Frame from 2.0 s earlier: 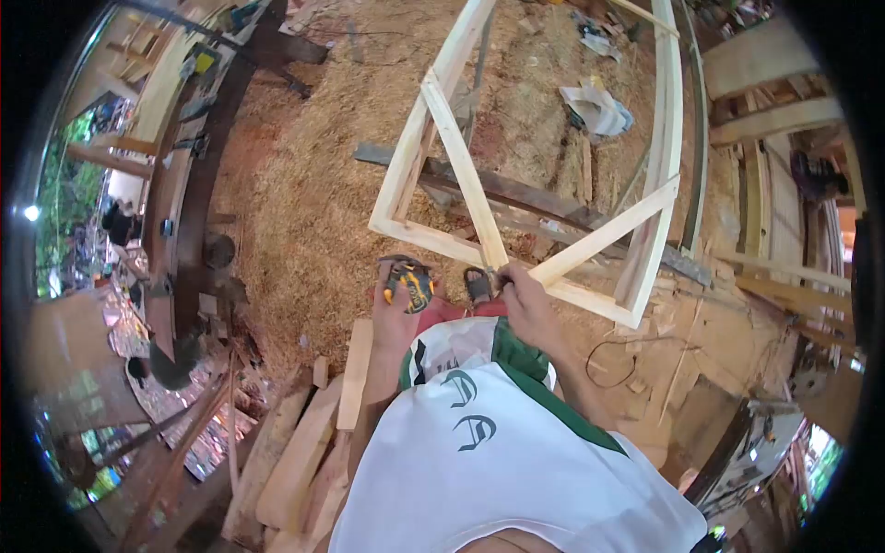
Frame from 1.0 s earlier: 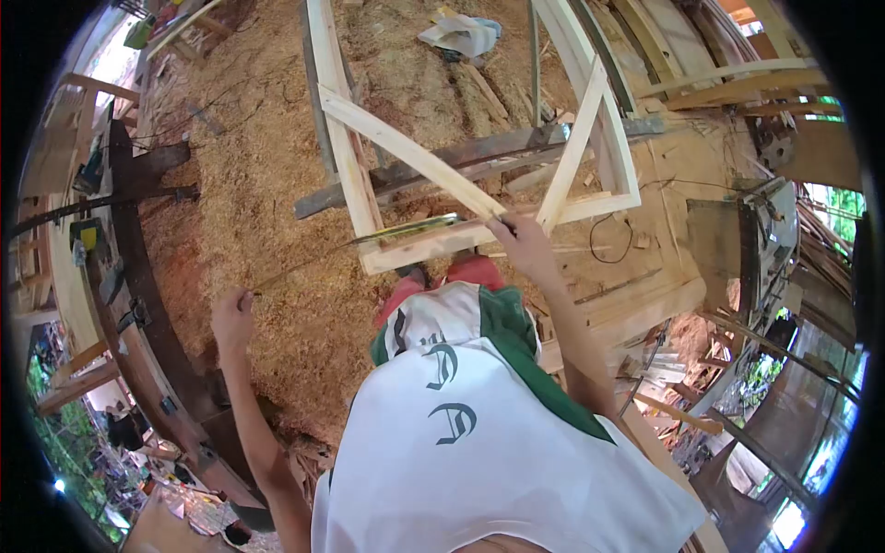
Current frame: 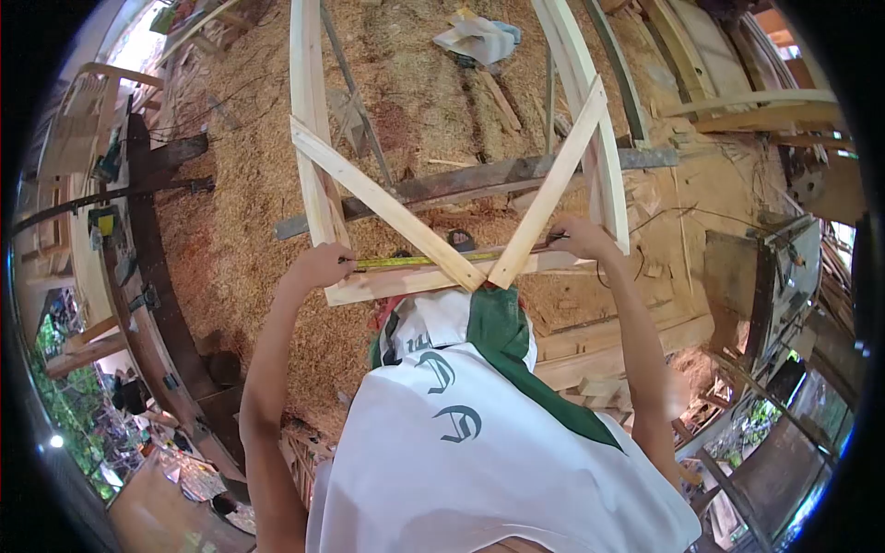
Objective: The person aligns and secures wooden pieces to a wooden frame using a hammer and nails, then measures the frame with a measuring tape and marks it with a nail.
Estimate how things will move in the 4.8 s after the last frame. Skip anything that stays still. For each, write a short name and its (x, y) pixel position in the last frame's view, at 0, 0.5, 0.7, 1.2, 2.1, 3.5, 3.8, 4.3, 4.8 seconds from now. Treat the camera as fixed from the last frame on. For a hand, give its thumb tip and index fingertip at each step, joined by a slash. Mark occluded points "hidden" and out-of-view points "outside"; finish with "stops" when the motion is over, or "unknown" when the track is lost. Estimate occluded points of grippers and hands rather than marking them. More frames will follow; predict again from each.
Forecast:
yellow and black tape measure: (336, 264) (277, 297) (303, 292) (323, 285) (343, 294) (346, 292) (286, 308) (158, 373) (128, 312)
left hand: (349, 264)/(345, 262) (292, 298)/(289, 299) (316, 291)/(313, 292) (325, 289)/(319, 290) (327, 283)/(319, 289) (326, 283)/(320, 287) (281, 304)/(276, 307) (175, 372)/(173, 372) (151, 310)/(152, 312)
right hand: (554, 248)/(556, 237) (602, 239)/(602, 230) (609, 236)/(608, 229) (598, 236)/(602, 234) (615, 235)/(612, 229) (602, 234)/(602, 229) (604, 224)/(604, 221) (358, 304)/(366, 296) (212, 156)/(216, 164)

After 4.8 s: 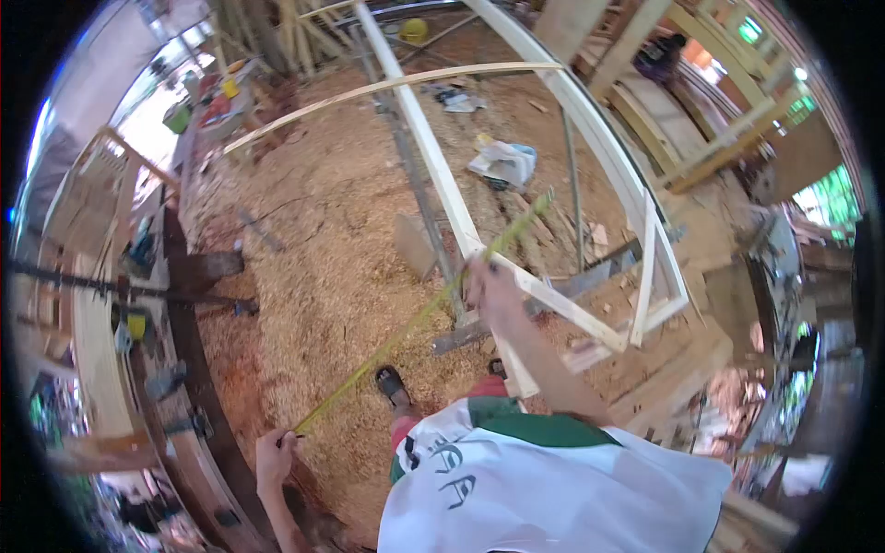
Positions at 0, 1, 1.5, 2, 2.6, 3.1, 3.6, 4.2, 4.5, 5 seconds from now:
yellow and black tape measure: (286, 440) (297, 133) (334, 93) (339, 91) (357, 86) (365, 82) (373, 77) stops
long steel nail: hidden hidden hidden (523, 81) (528, 86) (526, 82) (498, 87) stops
left hand: (289, 438)/(287, 441) (295, 143)/(293, 149) (332, 96)/(331, 98) (334, 103)/(331, 107) (339, 103)/(332, 108) (339, 105)/(331, 110) (324, 112)/(317, 117) stops
right hand: (474, 255)/(469, 264) (507, 76)/(503, 80) (526, 69)/(524, 74) (528, 69)/(525, 73) (531, 73)/(528, 74) (527, 70)/(523, 69) (503, 72)/(501, 75) stops

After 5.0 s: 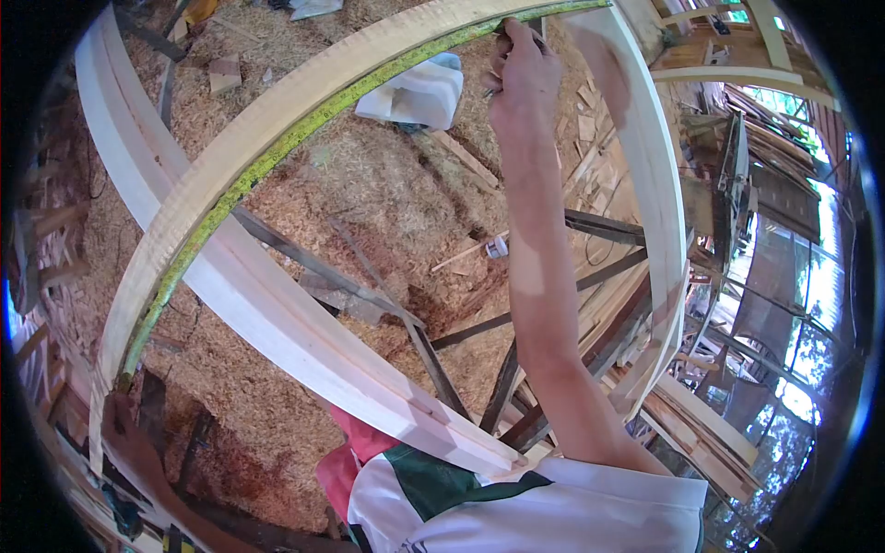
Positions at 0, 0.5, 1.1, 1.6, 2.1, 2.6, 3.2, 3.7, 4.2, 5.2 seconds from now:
yellow and black tape measure: (120, 393) (120, 392) (130, 391) (132, 391) (133, 391) (134, 391) (134, 391) (134, 392) (133, 391) (139, 399)
long steel nail: (498, 82) (495, 85) (539, 115) (240, 202) (216, 236) (203, 248) (199, 252) (225, 225) (204, 255) (315, 112)
left hand: (115, 398)/(112, 393) (114, 400)/(115, 399) (123, 392)/(116, 394) (123, 391)/(116, 391) (122, 396)/(115, 393) (123, 393)/(115, 392) (122, 396)/(120, 396) (122, 397)/(117, 394) (120, 396)/(120, 397) (129, 401)/(129, 402)
right hand: (509, 25)/(507, 35) (507, 24)/(505, 35) (571, 66)/(523, 44) (197, 217)/(209, 182) (205, 245)/(201, 237) (190, 265)/(205, 253) (187, 268)/(199, 258) (197, 244)/(204, 233) (194, 274)/(201, 254) (262, 96)/(240, 83)

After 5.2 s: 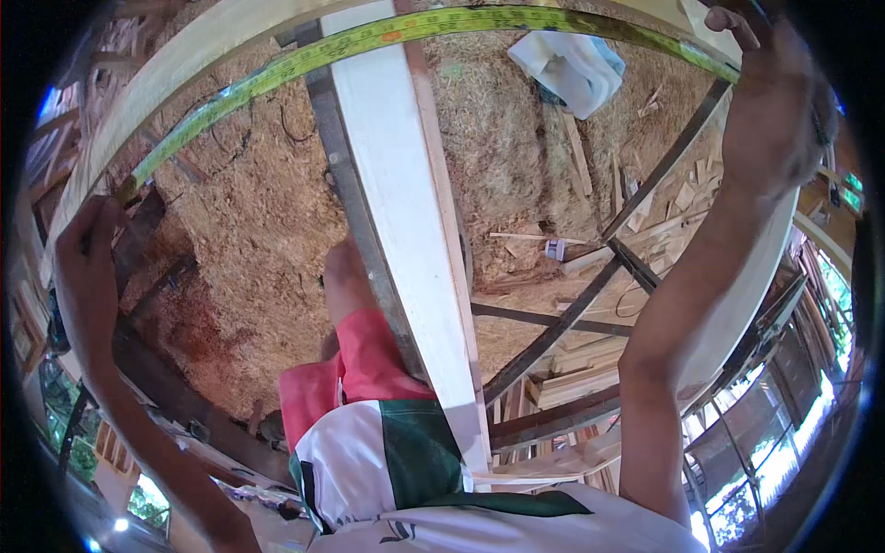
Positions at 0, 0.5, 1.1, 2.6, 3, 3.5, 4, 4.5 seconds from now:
yellow and black tape measure: (124, 210) (121, 205) (110, 211) (104, 173) (117, 193) (122, 189) (118, 186) (123, 217)
long steel nail: (799, 83) (761, 128) (740, 108) hidden (754, 97) (691, 58) (587, 20) (721, 79)
left hand: (108, 207)/(109, 209) (108, 200)/(113, 217) (111, 195)/(114, 193) (107, 190)/(106, 182) (109, 189)/(110, 190) (106, 192)/(101, 188) (100, 190)/(99, 188) (108, 211)/(110, 222)

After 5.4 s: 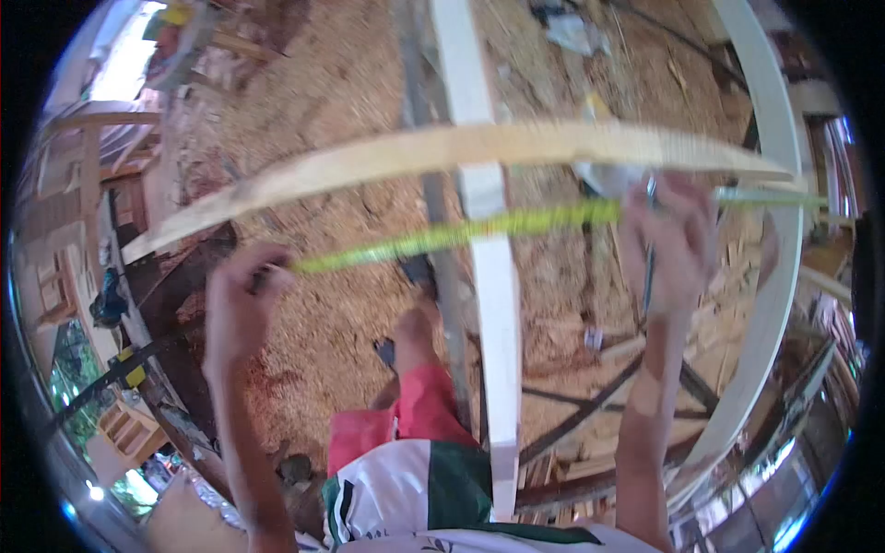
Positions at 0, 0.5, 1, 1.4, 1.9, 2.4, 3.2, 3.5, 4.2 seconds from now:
yellow and black tape measure: (268, 276) (213, 429) (156, 426) (78, 294) (52, 189) hidden hidden hidden hidden
long steel nail: (650, 246) (226, 235) (96, 252) (67, 258) hidden hidden hidden hidden hidden
left hand: (283, 279)/(281, 258) (236, 424)/(248, 413) (143, 409)/(156, 418) (83, 271)/(90, 283) (79, 176)/(82, 183) (99, 66)/(107, 63) unknown
right hand: (624, 202)/(634, 198) (217, 438)/(210, 423) (96, 421)/(98, 413) (61, 256)/(68, 253) unknown

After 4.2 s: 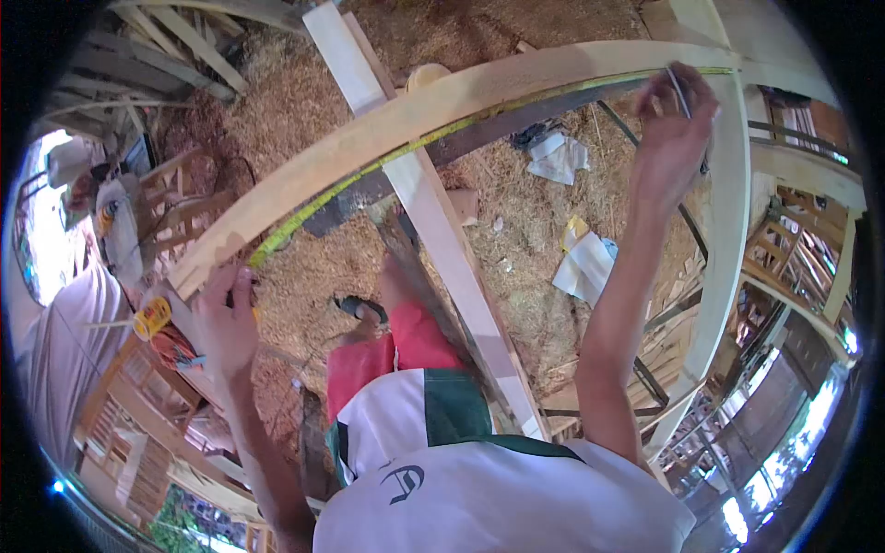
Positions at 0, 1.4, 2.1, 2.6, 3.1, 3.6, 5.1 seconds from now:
yellow and black tape measure: (242, 282) (319, 225) (346, 216) (320, 224) (240, 265) (245, 261) (239, 266)
long steel nail: (679, 93) (663, 80) hidden hidden (567, 104) (503, 138) (485, 144)
left hand: (238, 271)/(236, 274) (223, 265)/(212, 278) (225, 270)/(221, 283) (231, 267)/(223, 272) (234, 256)/(229, 278) (238, 252)/(237, 277) (231, 257)/(226, 271)
right hand: (706, 99)/(673, 68) (686, 85)/(671, 73) (695, 75)/(688, 67) (703, 83)/(688, 73) (595, 113)/(566, 92) (481, 136)/(486, 140) (463, 144)/(476, 154)

